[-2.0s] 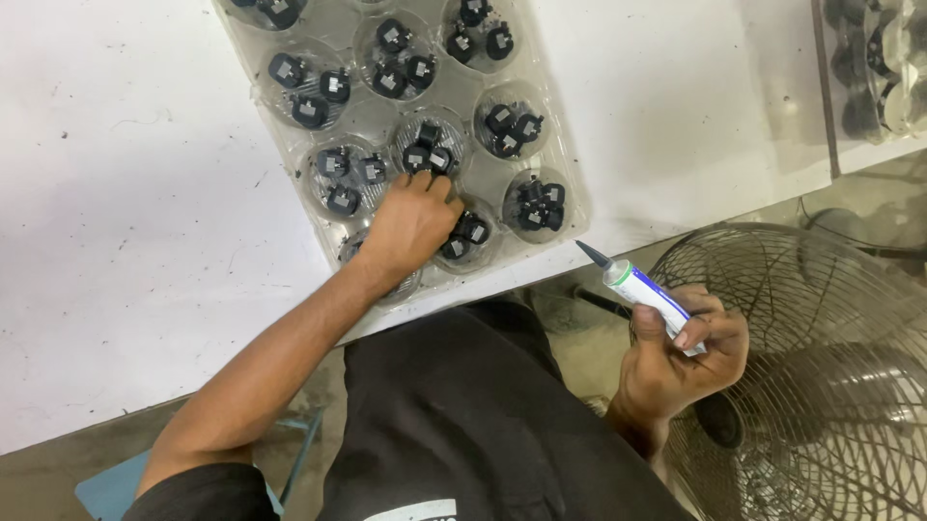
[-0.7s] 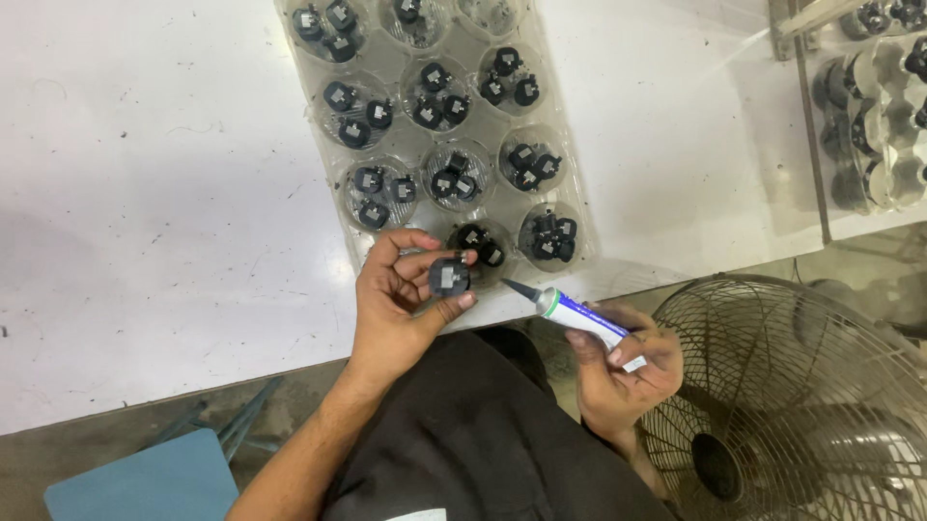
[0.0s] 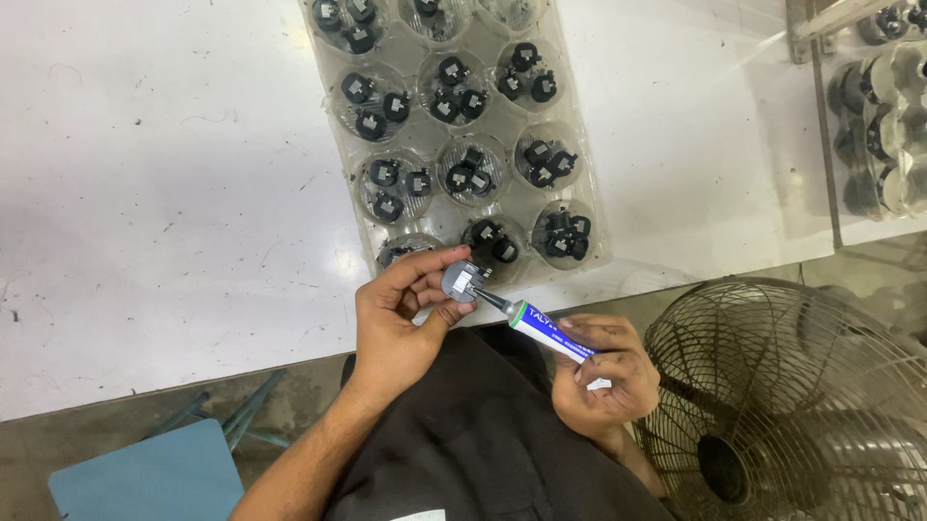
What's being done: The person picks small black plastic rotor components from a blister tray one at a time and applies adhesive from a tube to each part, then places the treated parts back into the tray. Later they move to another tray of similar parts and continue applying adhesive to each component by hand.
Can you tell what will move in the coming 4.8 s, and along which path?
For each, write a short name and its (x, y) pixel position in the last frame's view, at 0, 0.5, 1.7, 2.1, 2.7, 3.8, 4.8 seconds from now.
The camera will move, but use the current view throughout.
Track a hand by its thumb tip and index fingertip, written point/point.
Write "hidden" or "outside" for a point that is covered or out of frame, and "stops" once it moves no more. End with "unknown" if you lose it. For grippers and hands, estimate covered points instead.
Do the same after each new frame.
white and blue adhesive tube: (550, 334) (539, 333) (537, 311) (539, 301) (674, 275) (808, 200) (805, 269)
small black rotor part: (462, 282) (452, 281) (462, 276) (461, 267) (491, 248) hidden hidden
small black rotor part: (504, 250) (504, 250) (504, 250) (504, 250) (504, 250) hidden (583, 244)
left hand: (466, 302)/(465, 250) (456, 304)/(453, 251) (454, 288)/(468, 253) (451, 275)/(470, 245) (505, 255)/(482, 237) (613, 233)/(621, 217) (705, 248)/(692, 204)
right hand: (555, 333)/(588, 369) (543, 334)/(575, 370) (540, 308)/(572, 343) (542, 304)/(573, 331) (667, 283)/(701, 308) (796, 209)/(841, 224) (797, 269)/(858, 290)

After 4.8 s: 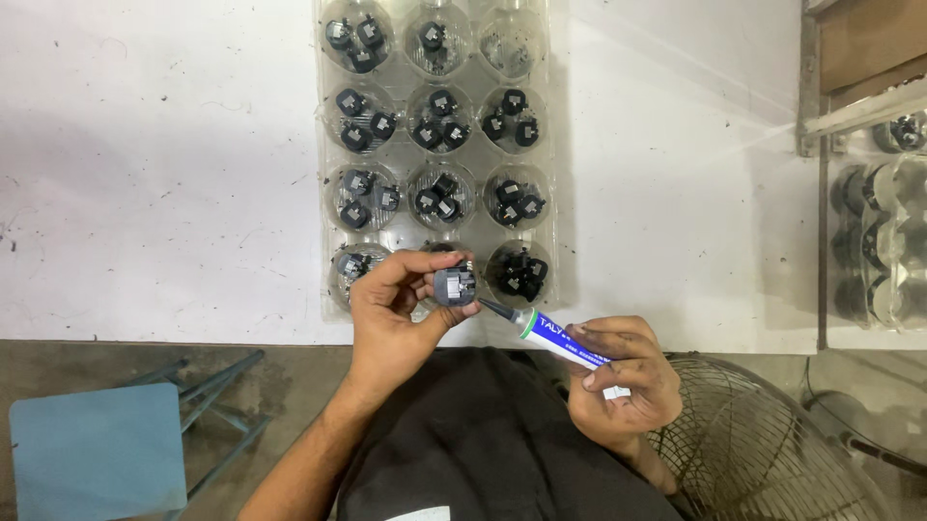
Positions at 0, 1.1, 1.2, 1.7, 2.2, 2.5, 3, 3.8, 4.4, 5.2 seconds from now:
white and blue adhesive tube: (562, 343) (523, 326) (523, 326) (543, 317) (533, 309) (528, 303) (582, 277) (619, 290) (532, 274) (350, 357)
small black rotor part: (455, 287) (453, 282) (452, 281) (475, 292) (476, 294) (473, 296) (449, 275) (456, 289) stops
small black rotor part: (446, 185) (446, 185) (446, 185) (446, 185) (446, 185) (446, 185) (446, 185) (460, 172) (434, 204) (263, 293)
left hand: (471, 304)/(454, 260) (445, 295)/(435, 245) (443, 295)/(434, 244) (452, 297)/(456, 253) (439, 286)/(460, 253) (435, 281)/(460, 253) (447, 273)/(445, 239) (478, 185)/(453, 172) (432, 221)/(433, 188) (274, 317)/(264, 263)
right hand: (562, 342)/(594, 373) (535, 329)/(556, 358) (533, 334)/(553, 361) (533, 317)/(565, 350) (533, 311)/(562, 341) (533, 307)/(559, 332) (577, 280)/(606, 309) (613, 296)/(639, 324) (526, 284)/(549, 304) (355, 354)/(362, 391)

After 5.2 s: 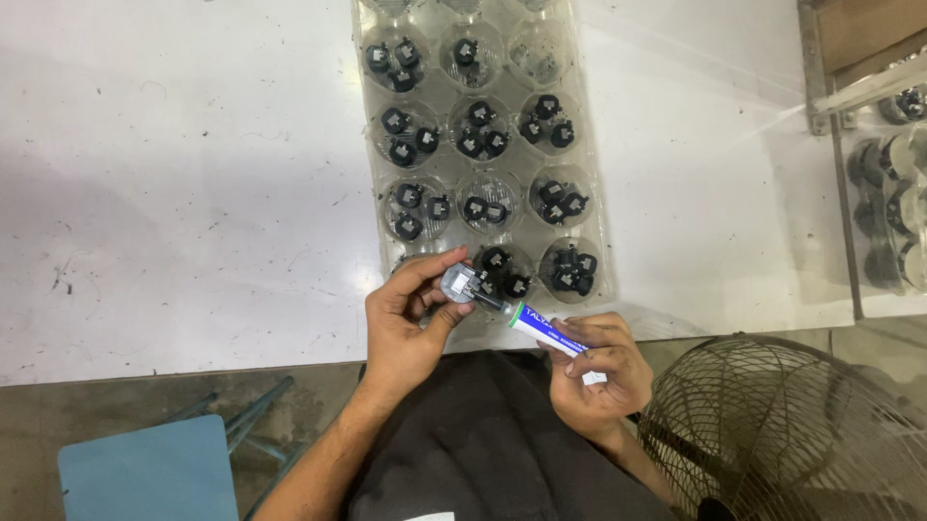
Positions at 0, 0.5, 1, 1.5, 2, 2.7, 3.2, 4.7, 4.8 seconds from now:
white and blue adhesive tube: (550, 334) (500, 337) (484, 311) (486, 297) (490, 301) (641, 278) (699, 260) (688, 303) (685, 300)
small black rotor part: (461, 284) (428, 285) (417, 269) (436, 280) (436, 280) (496, 172) hidden (510, 178) (510, 178)
small black rotor part: (475, 208) (475, 208) (475, 208) (475, 208) (475, 208) (475, 208) (472, 211) (520, 274) (521, 275)
left hand: (468, 306)/(464, 254) (427, 309)/(421, 259) (414, 286)/(405, 235) (413, 284)/(422, 248) (409, 281)/(432, 251) (486, 167)/(506, 150) (508, 179)/(526, 153) (598, 274)/(604, 227) (598, 274)/(604, 226)
right hand: (549, 333)/(577, 363) (506, 336)/(531, 369) (484, 314)/(512, 347) (481, 300)/(512, 331) (484, 305)/(518, 335) (635, 281)/(665, 313) (692, 266)/(723, 293) (687, 303)/(737, 337) (683, 301)/(734, 334)

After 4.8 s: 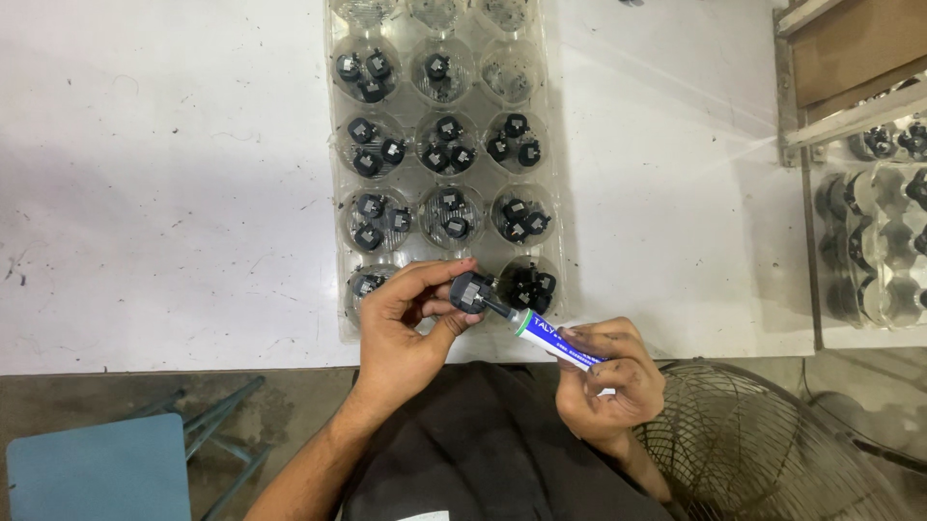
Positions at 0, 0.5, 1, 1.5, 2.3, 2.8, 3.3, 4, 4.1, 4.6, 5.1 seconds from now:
white and blue adhesive tube: (556, 343) (559, 336) (577, 328) (568, 320) (609, 293) (629, 293) (647, 302) (614, 343) (575, 345) (402, 375) (347, 374)
small black rotor part: (469, 292) (467, 286) (479, 300) (487, 306) (425, 223) (435, 220) hidden hidden hidden (428, 227) (428, 227)
small black rotor part: (456, 227) (456, 227) (456, 227) (456, 227) (456, 227) (456, 227) (457, 229) (431, 217) (423, 243) (402, 292) (391, 296)
left hand: (469, 313)/(470, 266) (470, 302)/(467, 251) (485, 310)/(481, 262) (488, 302)/(493, 268) (446, 225)/(435, 196) (455, 228)/(435, 213) (477, 223)/(485, 212) (450, 238)/(421, 209) (430, 265)/(399, 229) (331, 334)/(314, 280) (267, 335)/(252, 290)
right hand: (557, 343)/(595, 381) (554, 336)/(592, 368) (566, 327)/(600, 363) (567, 320)/(603, 354) (600, 298)/(633, 330) (620, 299)/(649, 328) (641, 310)/(668, 340) (609, 356)/(636, 379) (565, 355)/(597, 377) (398, 375)/(418, 416) (351, 374)/(363, 416)

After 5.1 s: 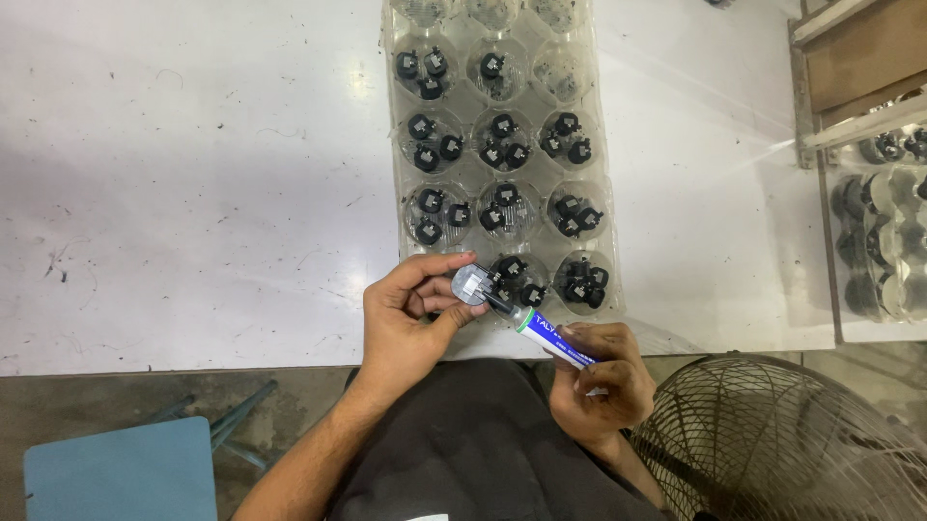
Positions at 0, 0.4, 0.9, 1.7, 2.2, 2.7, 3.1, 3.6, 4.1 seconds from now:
white and blue adhesive tube: (555, 342) (544, 329) (542, 323) (559, 327) (632, 316) (773, 337) (858, 343) (900, 330) (869, 310)
small black rotor part: (471, 285) (466, 278) (460, 273) (487, 297) (491, 248) (561, 220) hidden hidden hidden
left hand: (475, 304)/(469, 259) (467, 295)/(463, 248) (464, 289)/(458, 242) (479, 303)/(492, 272) (498, 264)/(489, 228) (570, 230)/(581, 206) (624, 225)/(644, 207) (710, 201)/(706, 189) (720, 204)/(698, 194)
right hand: (554, 342)/(586, 380) (548, 329)/(578, 366) (550, 328)/(574, 358) (563, 326)/(591, 363) (620, 317)/(654, 350) (762, 337)/(792, 374) (851, 344)/(877, 381) (898, 339)/(922, 364) (869, 317)/(895, 339)

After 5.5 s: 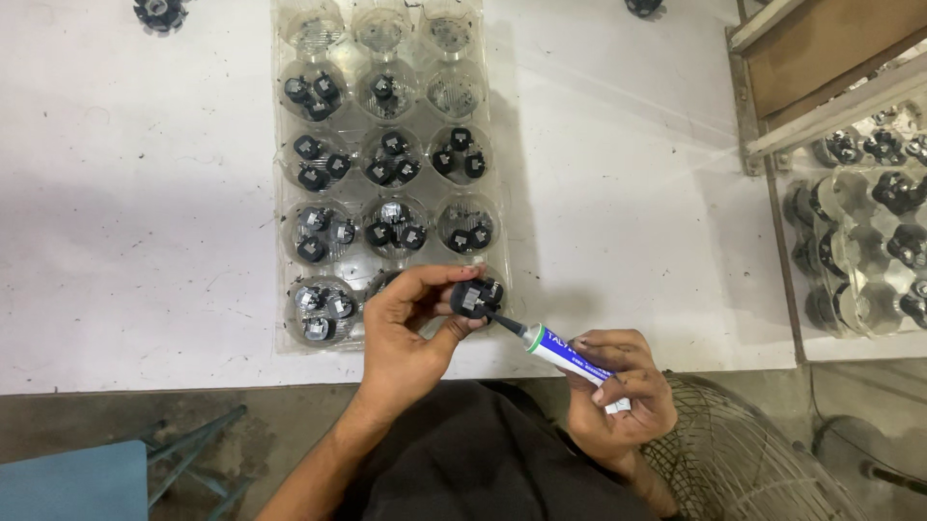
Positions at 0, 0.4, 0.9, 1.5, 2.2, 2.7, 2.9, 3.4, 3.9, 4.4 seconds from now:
white and blue adhesive tube: (569, 359) (560, 341) (557, 331) (556, 315) (556, 309) (600, 281) (622, 281) (635, 269) (661, 280) (614, 300)
small black rotor part: (472, 300) (476, 295) (477, 286) (482, 291) (485, 287) (445, 182) (459, 191) (475, 193) stops
small black rotor part: (459, 240) (459, 240) (459, 240) (459, 240) (459, 240) (459, 240) (459, 240) (462, 236) (465, 232) (458, 262)
left hand: (476, 314)/(469, 273) (472, 308)/(476, 260) (478, 299)/(475, 247) (477, 289)/(475, 248) (470, 282)/(484, 256) (455, 190)/(442, 159) (461, 196)/(466, 173) (484, 215)/(465, 200) (494, 220)/(472, 186) (512, 243)/(486, 218)
right hand: (560, 356)/(601, 388) (561, 339)/(590, 375) (565, 335)/(589, 366) (554, 316)/(583, 347) (556, 308)/(582, 341) (592, 286)/(621, 316) (615, 284)/(646, 317) (631, 273)/(657, 303) (652, 286)/(677, 307) (606, 305)/(645, 328)

